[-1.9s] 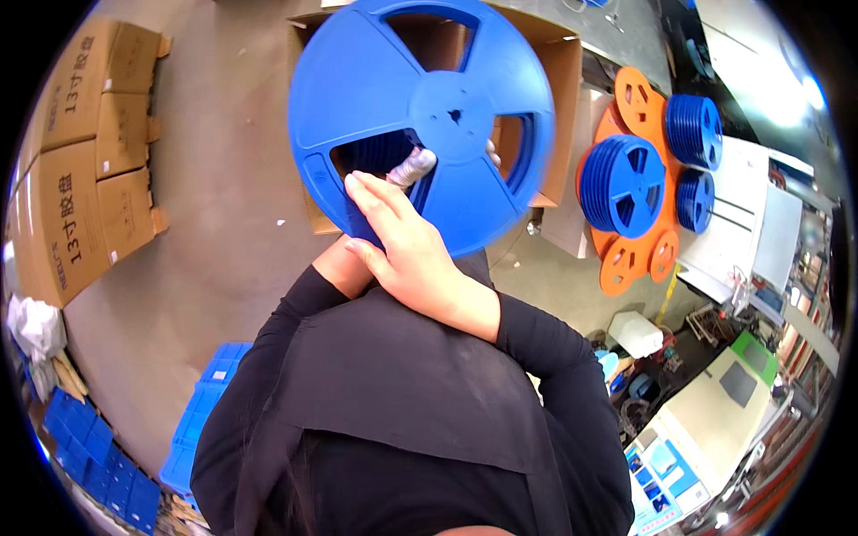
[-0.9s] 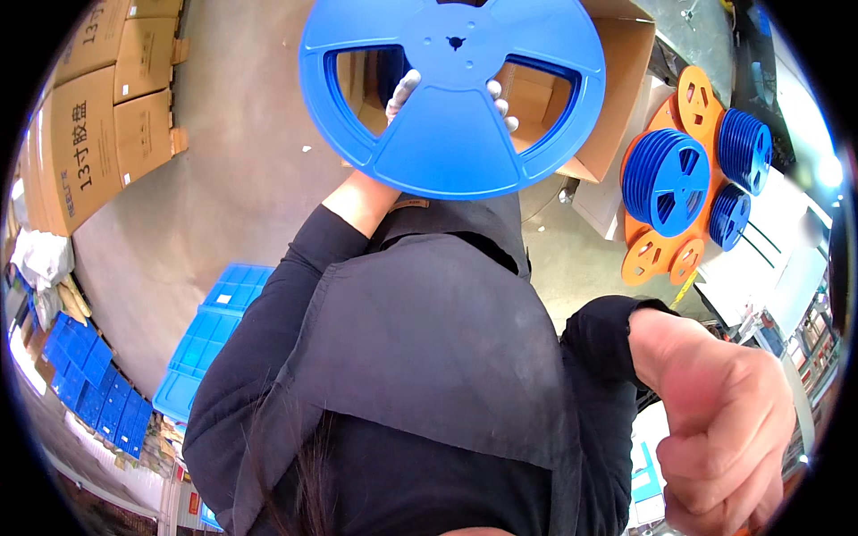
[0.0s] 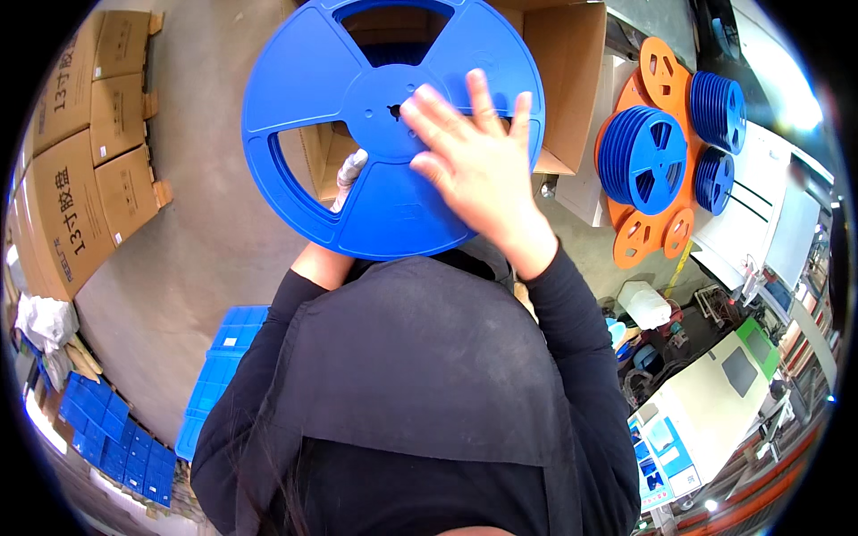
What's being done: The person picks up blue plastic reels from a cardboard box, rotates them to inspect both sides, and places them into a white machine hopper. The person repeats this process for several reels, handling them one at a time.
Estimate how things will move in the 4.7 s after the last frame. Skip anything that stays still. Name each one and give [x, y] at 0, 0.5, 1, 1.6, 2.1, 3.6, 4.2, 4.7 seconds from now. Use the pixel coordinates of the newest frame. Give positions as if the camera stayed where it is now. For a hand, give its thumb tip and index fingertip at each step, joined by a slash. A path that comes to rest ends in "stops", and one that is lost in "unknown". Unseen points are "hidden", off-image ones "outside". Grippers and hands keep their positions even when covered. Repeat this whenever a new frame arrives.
blue plastic reel: [394, 115] [395, 132] [389, 130] [497, 136] [540, 289] [456, 356] [467, 369] [457, 375]
small bunch of blue reels: [394, 126] [390, 142] [388, 141] [320, 127] hidden hidden hidden hidden
left hand: [361, 144]/[421, 135] [364, 163]/[435, 142] [355, 161]/[421, 147] [344, 129]/[355, 128] [328, 118]/[338, 131] [447, 325]/[462, 313] [460, 313]/[464, 303] [471, 325]/[478, 325]
right hand: [413, 161]/[420, 105] [471, 113]/[483, 67] [538, 126]/[564, 100] [585, 186]/[595, 186] [564, 317]/[574, 318] [461, 380]/[474, 388] [464, 397]/[473, 400] [451, 404]/[455, 410]

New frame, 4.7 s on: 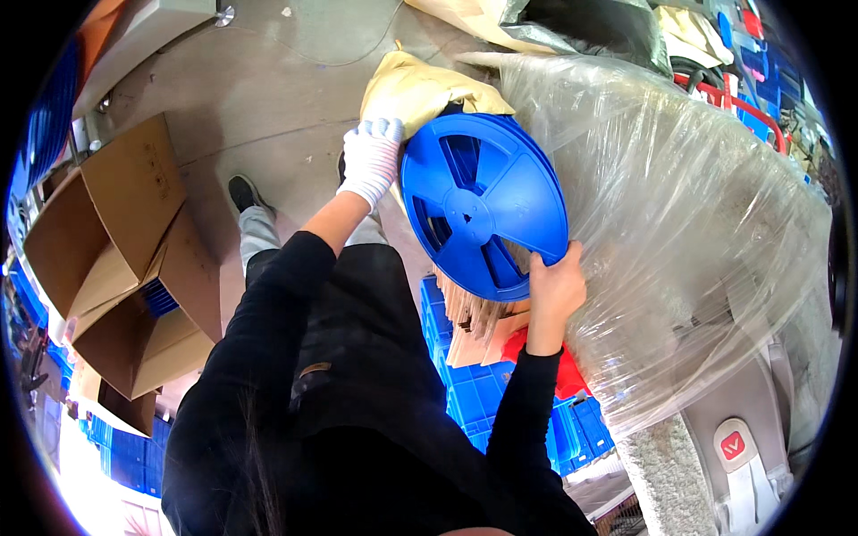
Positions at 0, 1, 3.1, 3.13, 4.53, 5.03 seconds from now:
left hand: [391, 143]/[395, 126] [401, 210]/[399, 206] [120, 32]/[122, 33] [127, 19]/[129, 22] unknown
right hand: [541, 253]/[566, 247] [505, 254]/[542, 246] outside outside unknown

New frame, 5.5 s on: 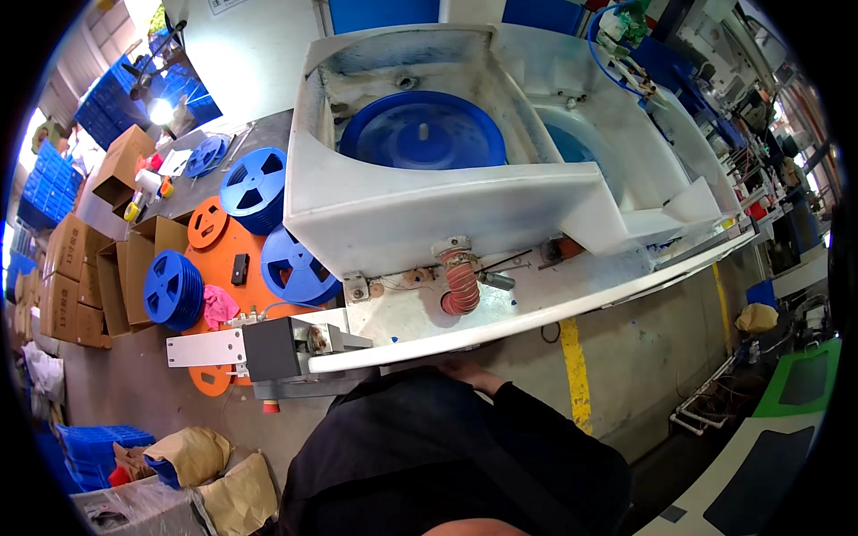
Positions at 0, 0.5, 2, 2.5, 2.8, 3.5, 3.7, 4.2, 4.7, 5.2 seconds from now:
tall stack of blue reels: [173, 289] [173, 289] [173, 289] [169, 289] [205, 281] [160, 283] [134, 279] [105, 289] [106, 301] [107, 298]
blue plastic reel: hidden hidden hidden hidden hidden hidden [111, 278] [89, 284] [92, 293] [87, 287]
left hand: [322, 442]/[324, 442] [322, 441]/[325, 441] [292, 509]/[295, 508] [236, 484]/[240, 484] [184, 452]/[188, 452] [142, 383]/[145, 379] [132, 361]/[135, 356] [87, 285]/[86, 275] [99, 295]/[101, 286] [89, 307]/[88, 300]
right hand: [439, 366]/[441, 364] [442, 382]/[443, 379] [256, 438]/[256, 429] [149, 315]/[158, 303] [180, 322]/[190, 316] [137, 285]/[140, 285] [103, 284]/[109, 281] [76, 297]/[81, 297] [79, 312]/[85, 312] [74, 305]/[81, 305]

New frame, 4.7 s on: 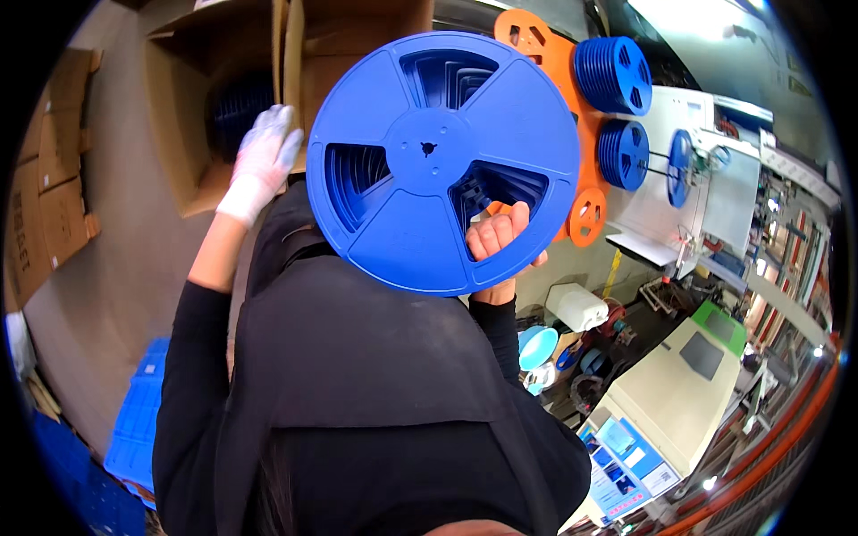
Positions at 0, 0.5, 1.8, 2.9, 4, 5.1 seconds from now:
tall stack of blue reels: [441, 163] [410, 152] [398, 178] [377, 172] [378, 181] [368, 143]
blue plastic reel: [433, 154] [407, 131] [389, 164] [318, 87] [227, 93] hidden
blue plastic reel: hidden hidden hidden hidden [381, 165] [352, 126]
left hand: [296, 133]/[287, 106] [294, 183]/[319, 165] [335, 159]/[351, 121] [227, 166]/[241, 145] [167, 155]/[179, 142] [249, 161]/[269, 142]
right hand: [545, 258]/[524, 241] [533, 245]/[512, 227] [454, 327]/[446, 299] [478, 171]/[459, 139] [466, 198]/[452, 176] [486, 254]/[467, 222]

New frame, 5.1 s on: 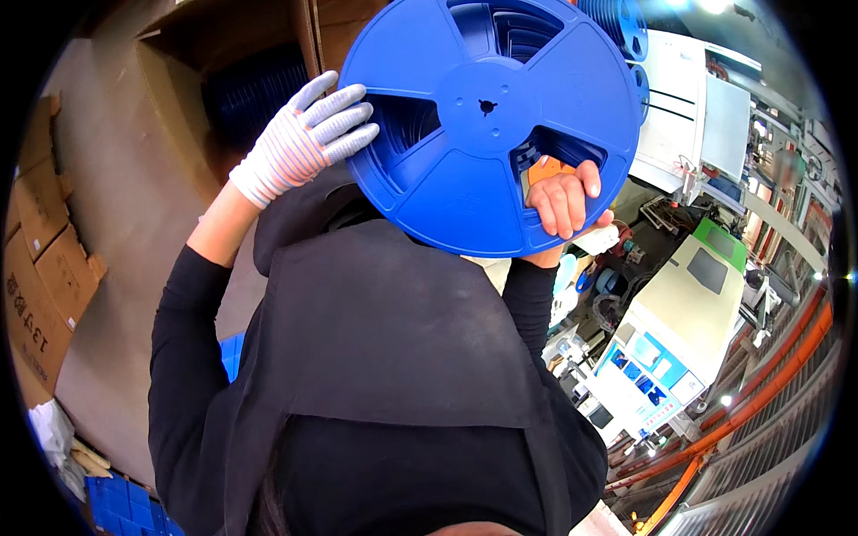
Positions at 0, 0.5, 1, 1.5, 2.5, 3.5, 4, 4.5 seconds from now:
tall stack of blue reels: [489, 123] [490, 142] [479, 149] [469, 139] [475, 124] [480, 144] [493, 146] [486, 136]
blue plastic reel: [488, 111] [454, 91] [297, 46] [276, 75] hidden hidden hidden hidden
blue plastic reel: hidden hidden [473, 128] [458, 119] [469, 117] [481, 136] [504, 130] [468, 102]
left hand: [340, 146]/[374, 125] [320, 153]/[335, 129] [235, 151]/[243, 132] [237, 171]/[244, 152] [242, 134]/[213, 107] [453, 129]/[462, 126] [242, 239]/[232, 222] [346, 141]/[383, 124]
right hand: [613, 217]/[595, 194] [589, 130]/[556, 104] [566, 144]/[543, 124] [541, 129]/[515, 124] [611, 198]/[571, 174] [615, 208]/[578, 195] [615, 225]/[589, 206] [627, 150]/[583, 123]

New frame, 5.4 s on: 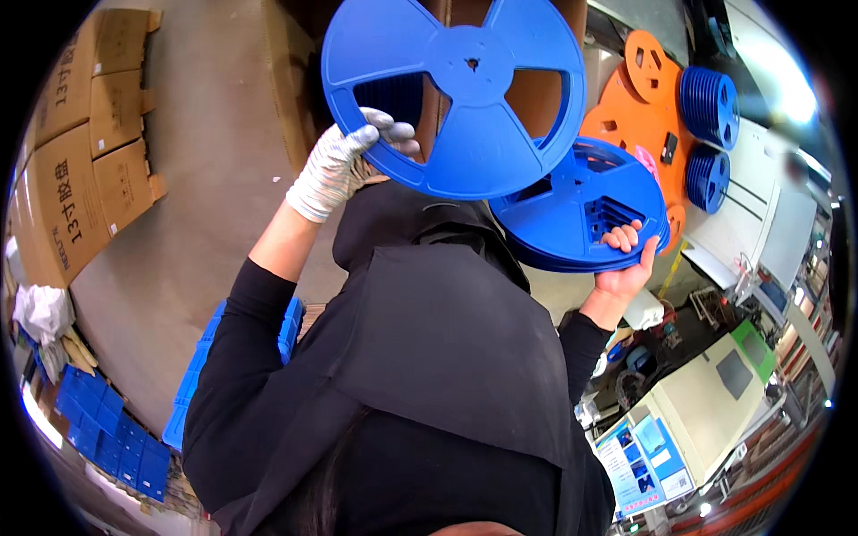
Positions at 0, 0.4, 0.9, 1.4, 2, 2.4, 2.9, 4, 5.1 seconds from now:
tall stack of blue reels: [583, 205] [576, 200] [582, 192] [578, 201] [584, 198] [590, 176] [579, 179] [591, 219] [581, 211]
blue plastic reel: [463, 72] [316, 77] [311, 87] [370, 83] [315, 75] hidden hidden hidden hidden
blue plastic reel: hidden [573, 187] [577, 179] [575, 188] [577, 187] [600, 171] [587, 170] [485, 82] [421, 82]
left hand: [372, 129]/[385, 118] [305, 141]/[306, 134] [297, 130]/[297, 124] [304, 149]/[307, 136] [324, 110]/[294, 97] [440, 140]/[468, 125] [454, 169]/[487, 157] [397, 154]/[405, 137] [360, 151]/[366, 136]
right hand: [658, 239]/[638, 223] [644, 219]/[622, 205] [661, 241]/[639, 220] [660, 241]/[637, 223] [665, 254]/[639, 229] [682, 298]/[664, 272] [684, 283]/[665, 249] [667, 254]/[645, 229] [662, 244]/[640, 223]

